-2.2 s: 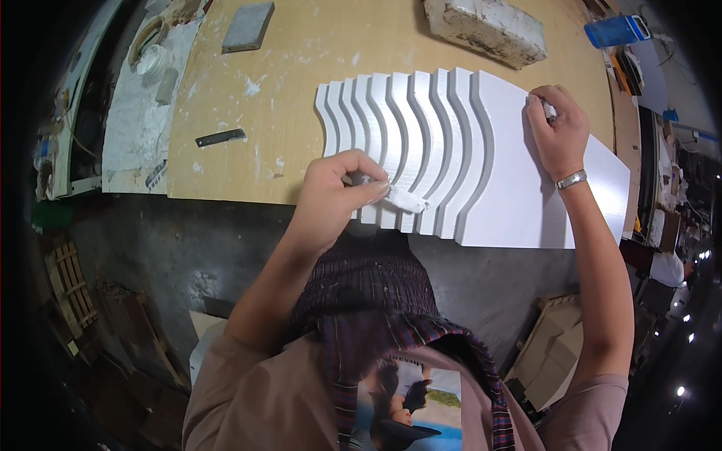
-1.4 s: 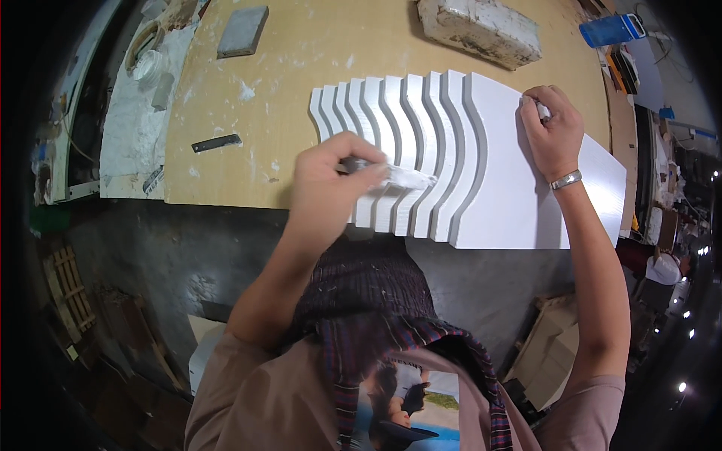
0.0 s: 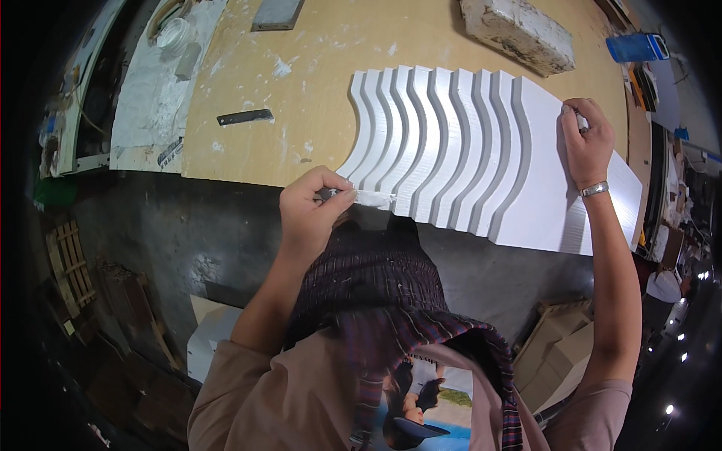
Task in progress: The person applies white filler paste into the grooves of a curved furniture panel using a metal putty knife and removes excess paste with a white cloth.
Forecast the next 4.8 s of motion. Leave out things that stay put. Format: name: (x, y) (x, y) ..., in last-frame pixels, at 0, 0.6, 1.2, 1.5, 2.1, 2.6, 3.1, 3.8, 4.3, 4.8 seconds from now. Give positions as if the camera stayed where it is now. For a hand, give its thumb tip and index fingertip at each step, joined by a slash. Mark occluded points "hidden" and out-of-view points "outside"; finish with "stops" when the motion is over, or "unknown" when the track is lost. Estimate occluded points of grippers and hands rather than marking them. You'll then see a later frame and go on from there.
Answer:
metal putty knife coated with white paste: (361, 197) (361, 198) (363, 207) (359, 189) (387, 121) (382, 107) (382, 104) (390, 116) (392, 122) (395, 123)
left hand: (352, 194)/(348, 191) (355, 197)/(352, 192) (355, 203)/(353, 198) (349, 185)/(346, 180) (383, 118)/(379, 115) (376, 106)/(373, 110) (375, 103)/(372, 108) (374, 124)/(377, 132) (376, 130)/(376, 137) (376, 131)/(376, 140)

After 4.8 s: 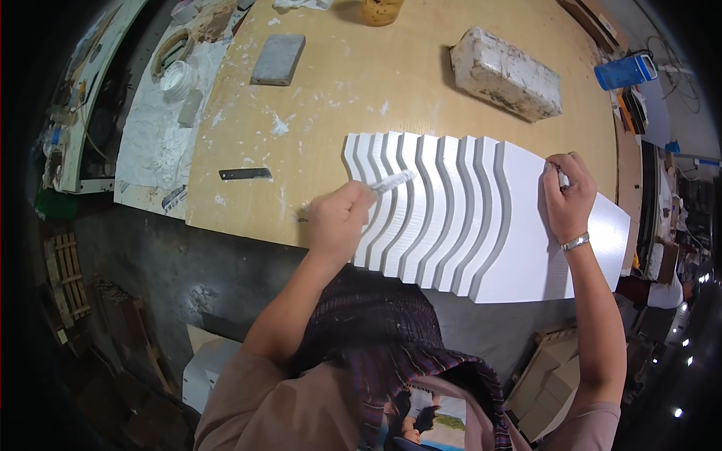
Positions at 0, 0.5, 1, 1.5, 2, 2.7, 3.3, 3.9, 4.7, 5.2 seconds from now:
metal putty knife coated with white paste: (386, 184) (383, 182) (387, 208) (386, 198) (384, 210) (385, 200) (388, 194) (386, 183) (387, 196) (390, 193)
left hand: (368, 192)/(368, 201) (370, 197)/(369, 204) (370, 210)/(369, 217) (370, 210)/(369, 220) (367, 213)/(366, 221) (365, 210)/(376, 191) (362, 199)/(379, 179) (361, 190)/(380, 171) (363, 200)/(381, 182) (363, 193)/(388, 179)

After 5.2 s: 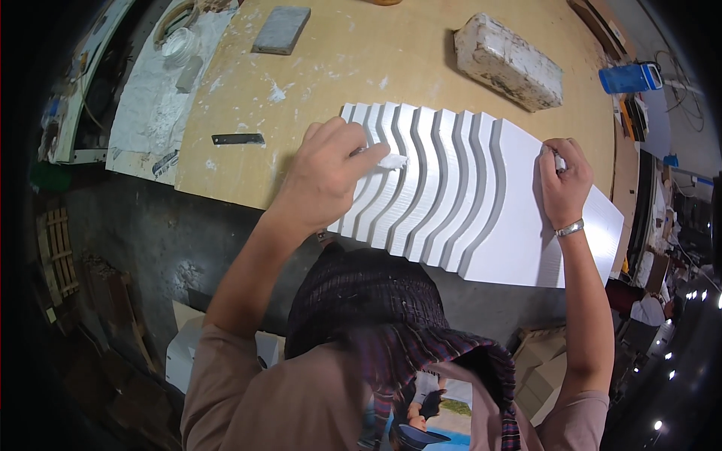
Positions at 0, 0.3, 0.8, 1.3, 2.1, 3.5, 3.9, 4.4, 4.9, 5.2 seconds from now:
metal putty knife coated with white paste: (384, 161) (382, 177) (377, 178) (371, 198) (351, 149) (357, 120) (358, 133) (359, 134) (368, 157) (364, 156)
left hand: (356, 160)/(383, 147) (352, 175)/(378, 164) (353, 182)/(374, 167) (348, 200)/(366, 185) (331, 164)/(341, 143) (334, 132)/(344, 112) (336, 145)/(347, 125) (336, 144)/(349, 125) (346, 166)/(357, 147) (340, 166)/(353, 146)

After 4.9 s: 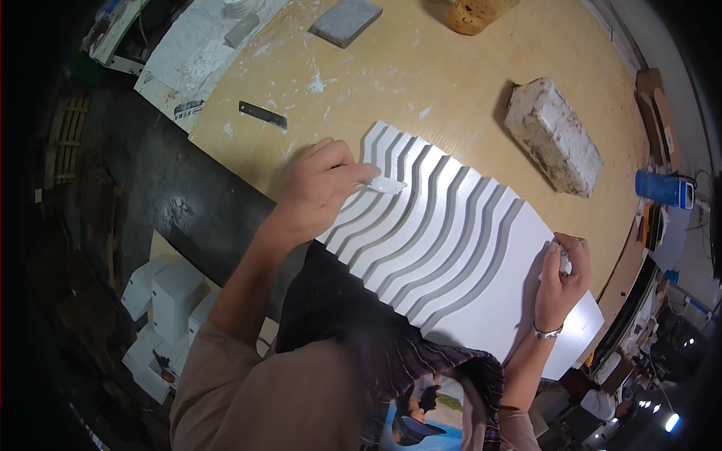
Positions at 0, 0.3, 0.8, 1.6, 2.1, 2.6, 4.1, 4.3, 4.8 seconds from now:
metal putty knife coated with white paste: (380, 184) (377, 180) (375, 161) (373, 190) (379, 170) (376, 189) (373, 189) (374, 193) (364, 207)
left hand: (356, 184)/(373, 171) (350, 181)/(370, 167) (347, 170)/(365, 153) (349, 191)/(367, 176) (356, 177)/(373, 166) (352, 185)/(370, 173) (347, 190)/(366, 179) (350, 189)/(370, 181) (340, 198)/(360, 193)

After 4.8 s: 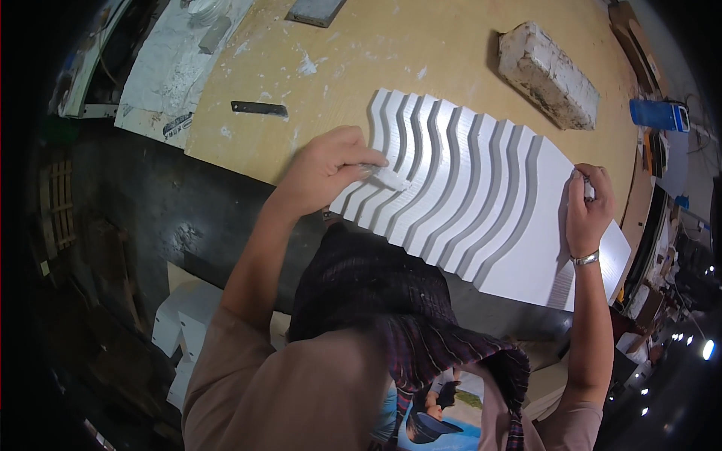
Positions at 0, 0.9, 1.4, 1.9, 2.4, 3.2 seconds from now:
metal putty knife coated with white paste: (385, 176) (380, 183) (364, 177) (364, 173) (364, 178) (379, 160)
left hand: (358, 173)/(378, 163) (357, 178)/(377, 169) (344, 177)/(361, 166) (343, 168)/(360, 159) (345, 172)/(363, 166) (357, 155)/(374, 144)

